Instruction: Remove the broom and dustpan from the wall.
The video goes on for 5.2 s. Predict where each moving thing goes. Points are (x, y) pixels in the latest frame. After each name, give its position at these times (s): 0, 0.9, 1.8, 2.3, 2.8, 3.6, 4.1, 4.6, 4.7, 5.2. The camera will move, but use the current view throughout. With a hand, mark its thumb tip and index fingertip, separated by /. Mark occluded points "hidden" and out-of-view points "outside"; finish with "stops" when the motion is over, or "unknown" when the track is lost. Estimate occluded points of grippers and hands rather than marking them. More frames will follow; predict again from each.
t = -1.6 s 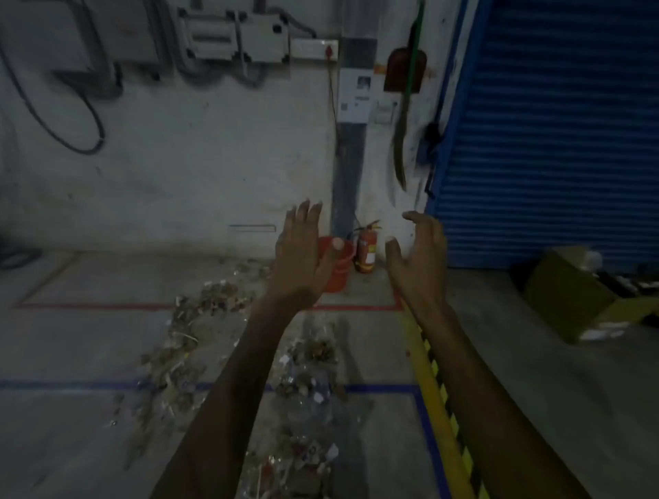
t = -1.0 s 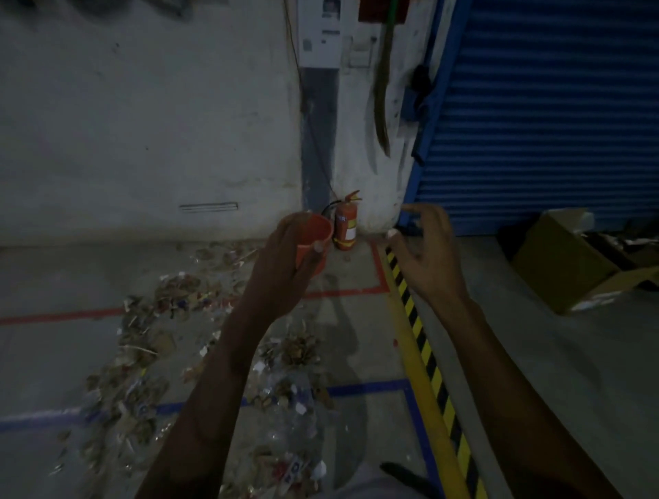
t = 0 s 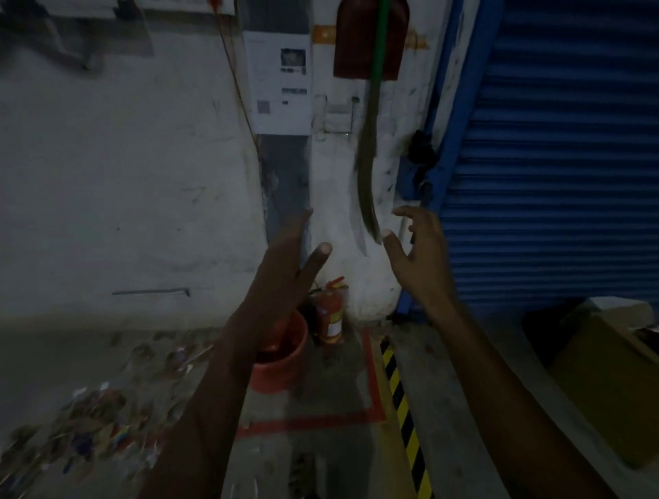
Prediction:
grass broom with green handle: (374, 87) (374, 87) (374, 87) (374, 41) (374, 34) (399, 37) (409, 30) (400, 17) (402, 18) (430, 107)
red plastic dustpan: (369, 39) (369, 39) (369, 39) (369, 39) (369, 39) (369, 39) (366, 27) (359, 15) (359, 18) (364, 79)
left hand: (328, 242)/(310, 207) (368, 48)/(357, 32) outside outside outside outside outside outside outside outside
right hand: (388, 231)/(396, 211) (401, 48)/(407, 38) outside outside outside outside outside outside outside outside

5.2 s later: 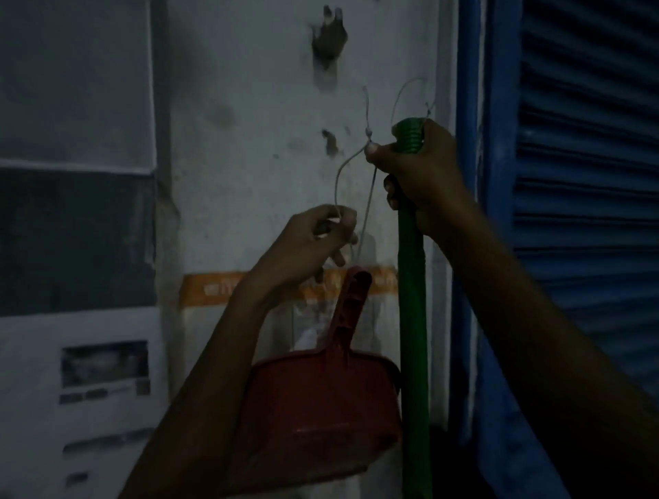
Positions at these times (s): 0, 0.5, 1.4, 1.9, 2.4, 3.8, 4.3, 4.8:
grass broom with green handle: (414, 350) outside hidden hidden hidden hidden hidden hidden
red plastic dustpan: (319, 406) outside outside outside outside hidden hidden hidden
left hand: (350, 218)/(353, 215) outside unknown
right hand: (369, 150)/(392, 139) (460, 421)/(495, 407) unknown

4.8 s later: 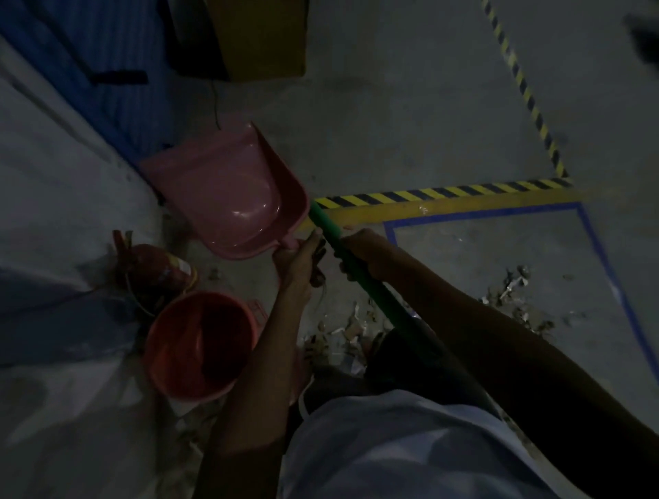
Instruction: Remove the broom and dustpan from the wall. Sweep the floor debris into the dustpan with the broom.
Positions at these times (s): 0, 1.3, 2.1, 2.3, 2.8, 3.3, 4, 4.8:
grass broom with green handle: (386, 300) (283, 261) (246, 285) (251, 293) (291, 294) (271, 314) (314, 311) (279, 295)
red plastic dustpan: (232, 196) (188, 296) (185, 309) (189, 315) (200, 309) (206, 319) (214, 312) (220, 299)
left hand: (321, 234)/(314, 244) (238, 312)/(243, 331) (226, 319)/(232, 333) (230, 321)/(236, 336) (239, 319)/(243, 333) (245, 326)/(249, 340) (254, 321)/(257, 334) (258, 310)/(260, 322)
right hand: (340, 245)/(344, 248) (307, 293)/(306, 276) (276, 299)/(269, 290) (278, 305)/(272, 297) (313, 317)/(308, 309) (297, 331)/(290, 324) (338, 339)/(331, 326) (302, 323)/(297, 311)

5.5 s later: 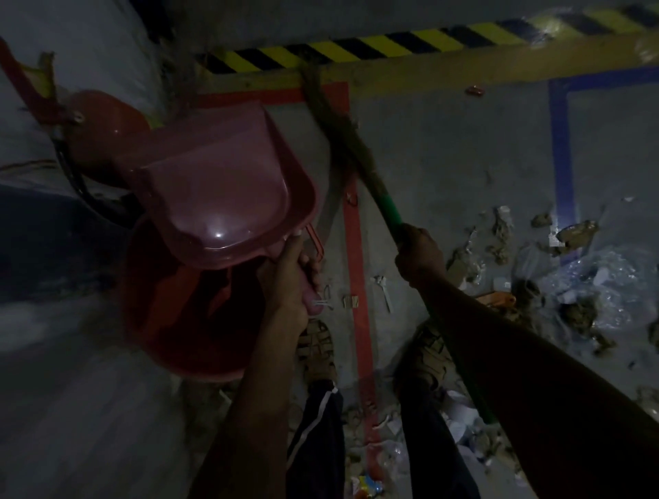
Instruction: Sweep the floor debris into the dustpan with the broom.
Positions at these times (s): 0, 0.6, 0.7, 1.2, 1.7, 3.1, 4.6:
grass broom with green handle: (383, 199) (540, 242) (574, 241) (550, 211) (453, 296) (380, 425) outside
red plastic dustpan: (221, 187) (332, 154) (354, 156) (362, 180) (285, 221) (284, 451) outside
pile of paper, cardboard and plastic scraps: (535, 319) (535, 319) (535, 319) (535, 319) (535, 319) outside outside
left hand: (305, 230)/(304, 259) (392, 226)/(387, 257) (411, 228)/(407, 260) (426, 249)/(422, 280) (358, 298)/(349, 326) outside outside
right hand: (405, 252)/(398, 227) (520, 289)/(519, 281) (542, 297)/(546, 287) (533, 281)/(542, 262) (458, 360)/(459, 334) outside/(392, 473) outside

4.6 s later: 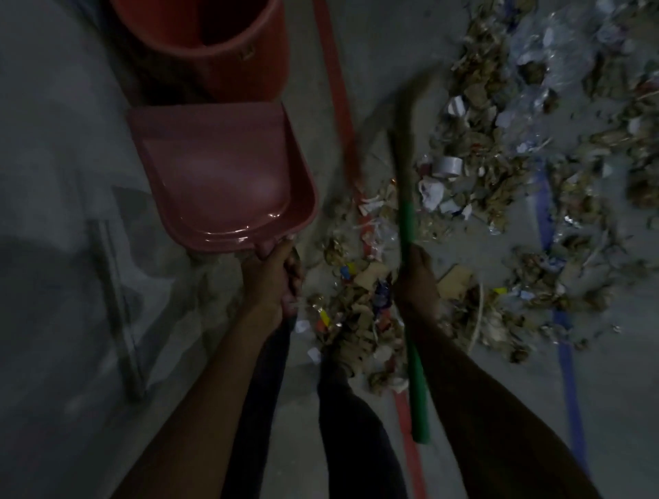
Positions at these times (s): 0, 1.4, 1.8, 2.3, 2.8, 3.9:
grass broom with green handle: (407, 211) (235, 261) (305, 279) (253, 244) (183, 188) (396, 301)
red plastic dustpan: (227, 177) (120, 355) (127, 377) (113, 340) (111, 289) (166, 391)
pile of paper, cardboard and plastic scraps: (479, 196) (336, 317) (380, 291) (388, 258) (388, 258) (430, 317)
left hand: (296, 237)/(288, 261) (212, 374)/(212, 404) (220, 395)/(219, 426) (213, 360)/(214, 390) (207, 312)/(215, 336) (256, 415)/(255, 445)
right hand: (404, 272)/(408, 246) (270, 294)/(263, 280) (337, 330)/(331, 308) (296, 297)/(290, 274) (225, 202)/(219, 193) (403, 347)/(404, 331)

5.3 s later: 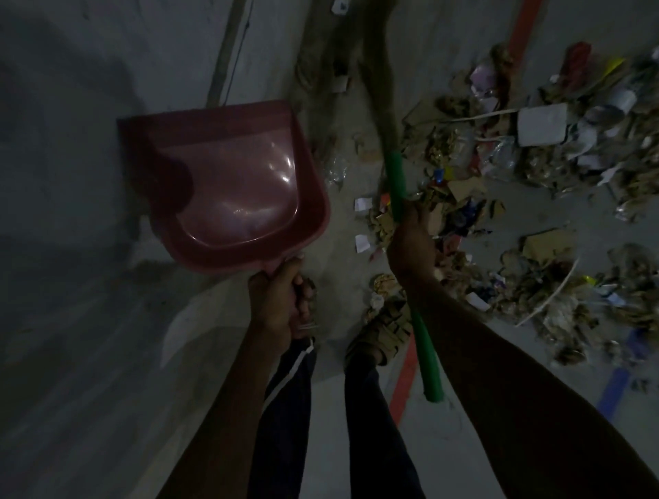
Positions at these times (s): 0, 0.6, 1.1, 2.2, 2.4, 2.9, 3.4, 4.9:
grass broom with green handle: (392, 156) (404, 182) (362, 184) (369, 261) (351, 286) (442, 259) (326, 271) (330, 316)
red plastic dustpan: (232, 188) (219, 179) (200, 202) (224, 259) (229, 283) (217, 301) (188, 323) (191, 354)
pile of paper, cardboard and plastic scraps: (525, 190) (510, 186) (492, 188) (492, 248) (509, 261) (511, 255) (486, 253) (486, 253)
left hand: (303, 257)/(298, 281) (294, 261)/(282, 286) (274, 297)/(268, 312) (308, 336)/(302, 357) (315, 349)/(311, 375) (306, 361)/(306, 386) (280, 377)/(278, 409) (280, 397)/(279, 428)
right hand: (404, 238)/(405, 203) (407, 249)/(414, 220) (368, 272)/(371, 239) (387, 338)/(383, 309) (388, 349)/(375, 319) (440, 329)/(455, 302) (356, 326)/(354, 295) (366, 373)/(356, 342)

